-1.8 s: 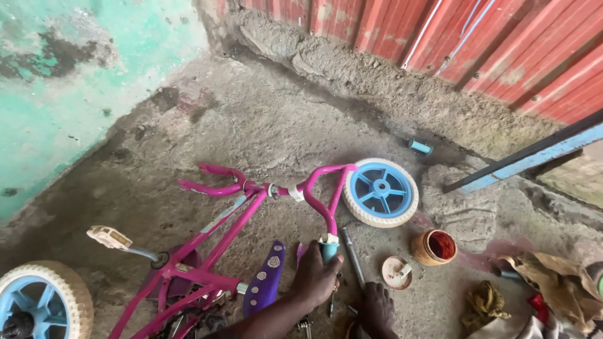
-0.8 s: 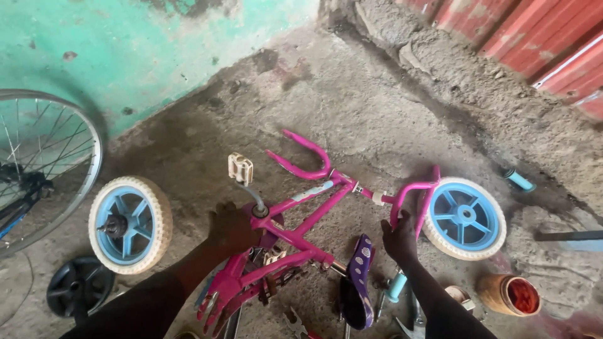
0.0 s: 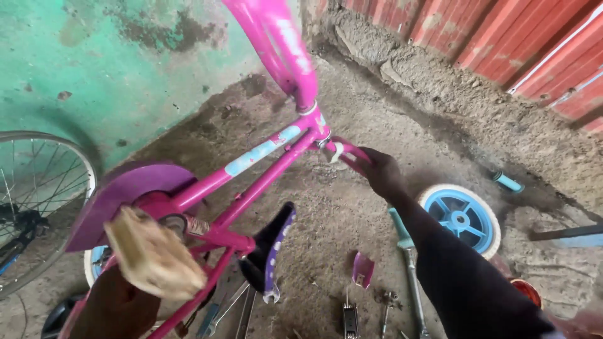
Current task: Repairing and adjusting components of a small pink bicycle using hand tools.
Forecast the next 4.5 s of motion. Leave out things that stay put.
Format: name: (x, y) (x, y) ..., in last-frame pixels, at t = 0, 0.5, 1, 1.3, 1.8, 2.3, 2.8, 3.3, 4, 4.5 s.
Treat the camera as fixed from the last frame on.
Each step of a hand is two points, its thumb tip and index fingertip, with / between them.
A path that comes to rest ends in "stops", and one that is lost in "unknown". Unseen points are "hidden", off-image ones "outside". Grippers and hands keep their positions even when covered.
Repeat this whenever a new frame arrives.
small pink bicycle frame: (231, 188) (300, 199) (284, 283) (289, 284) (289, 275) (289, 228) (286, 249) (284, 257) (289, 234) (290, 247)
left hand: (163, 281)/(167, 283) (313, 262)/(312, 242) outside/(302, 327) outside/(301, 325) (323, 307)/(307, 284) (328, 298)/(314, 280) outside/(316, 331) (252, 318)/(250, 310) (271, 321)/(272, 305) (266, 302)/(278, 308)
right hand: (354, 159)/(354, 150) (392, 214)/(382, 196) outside (373, 264)/(364, 241) (295, 133)/(307, 165) (333, 76)/(324, 107) outside/(369, 298) outside/(383, 319) outside outside

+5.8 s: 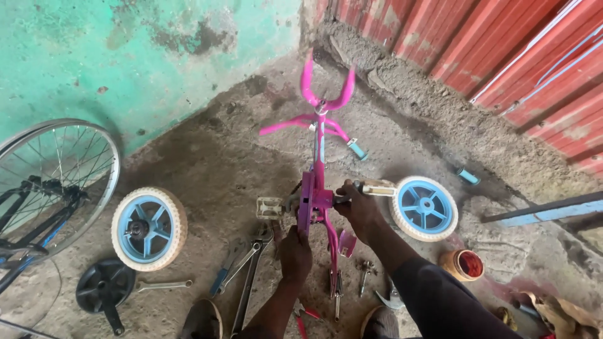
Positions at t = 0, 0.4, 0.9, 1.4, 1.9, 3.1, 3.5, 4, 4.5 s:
small pink bicycle frame: (318, 179) (318, 174) (317, 180) (303, 183) (302, 179) (298, 177) (298, 175) (300, 181) (300, 181)
bicycle chain: hidden hidden hidden hidden (274, 255) (283, 254) (270, 284) (271, 258) (259, 227)
left hand: (301, 232)/(305, 233) (303, 224)/(301, 222) (300, 229)/(298, 231) (290, 236)/(277, 237) (252, 257)/(244, 255) (246, 217)/(247, 216) (243, 226)/(243, 223) (297, 336)/(293, 323) (207, 191)/(208, 194)
right hand: (348, 184)/(339, 191) (340, 183)/(338, 188) (342, 183)/(338, 195) (326, 225)/(331, 224) (319, 270)/(330, 258) (284, 256)/(287, 245) (281, 294)/(281, 297) (319, 233)/(304, 258) (286, 259)/(287, 268)

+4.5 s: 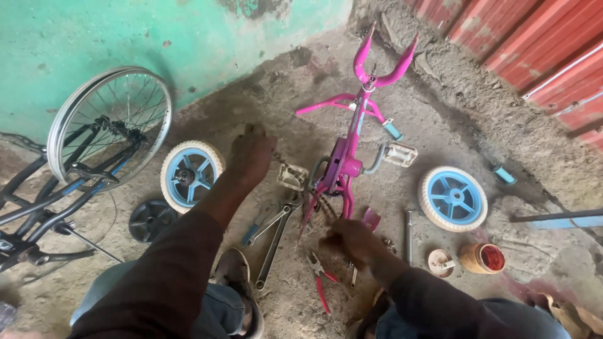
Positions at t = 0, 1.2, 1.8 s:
bicycle chain: (311, 188) (347, 165) (334, 156)
left hand: (270, 149)/(269, 152) (345, 134)/(356, 131) (327, 122)/(335, 114)
right hand: (332, 220)/(331, 229) (346, 197)/(348, 188) (341, 206)/(339, 194)

